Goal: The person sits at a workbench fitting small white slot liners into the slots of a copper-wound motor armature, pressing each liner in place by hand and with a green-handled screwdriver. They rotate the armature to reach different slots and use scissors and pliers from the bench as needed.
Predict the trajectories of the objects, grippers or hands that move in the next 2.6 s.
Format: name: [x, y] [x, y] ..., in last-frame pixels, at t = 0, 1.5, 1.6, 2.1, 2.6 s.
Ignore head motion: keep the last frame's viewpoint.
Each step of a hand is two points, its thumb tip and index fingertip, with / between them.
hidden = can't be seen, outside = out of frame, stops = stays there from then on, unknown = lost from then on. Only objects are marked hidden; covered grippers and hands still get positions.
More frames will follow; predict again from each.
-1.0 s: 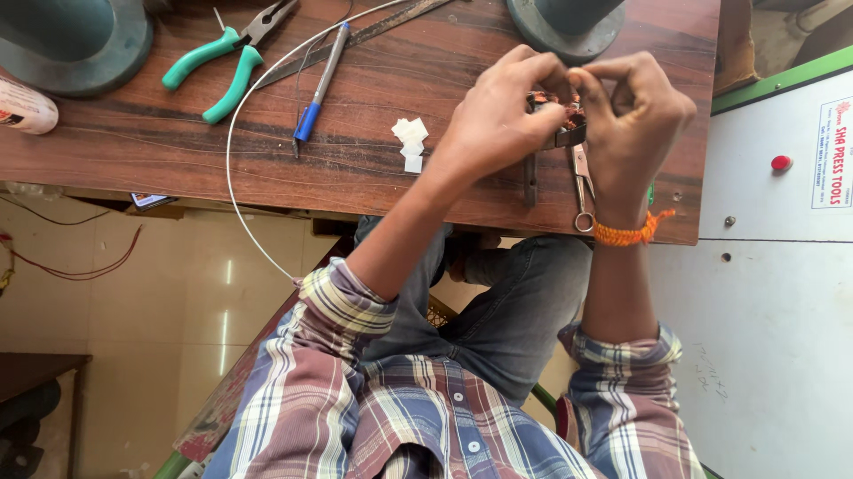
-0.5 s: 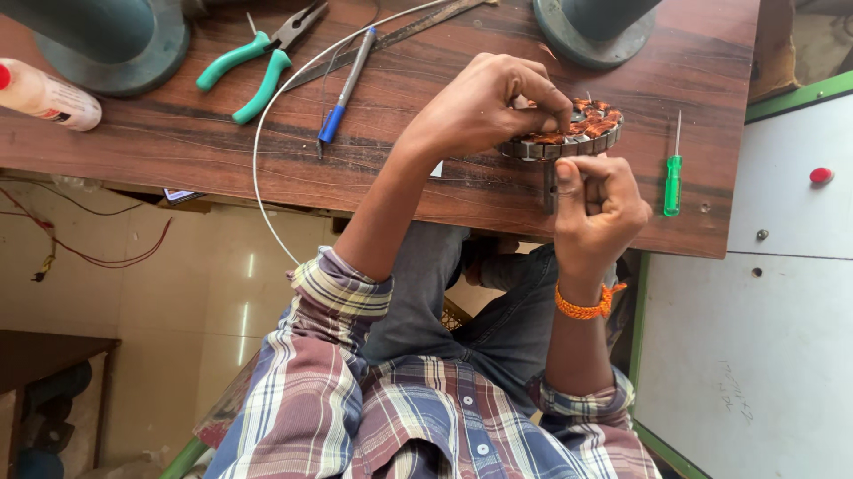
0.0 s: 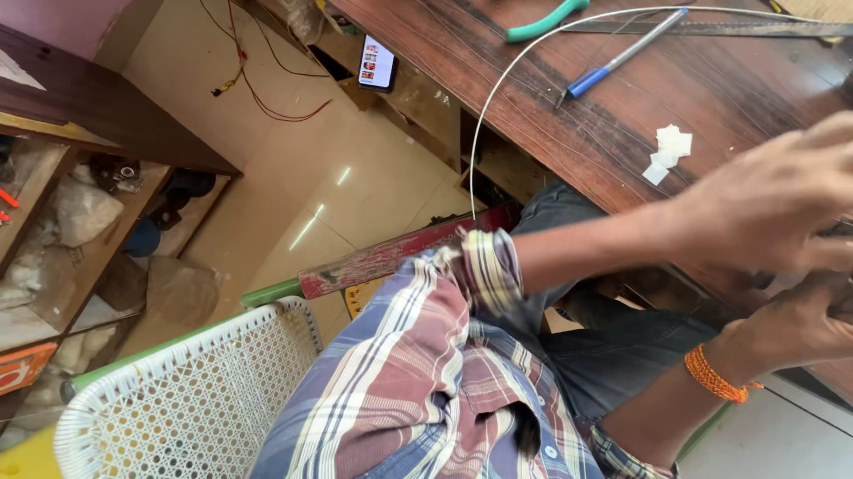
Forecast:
left hand: outside [847, 232]/[836, 203] outside/[835, 197] [821, 185]/[842, 185] [835, 182]/outside
right hand: [830, 259]/[807, 269] outside outside outside [748, 241]/[739, 250]

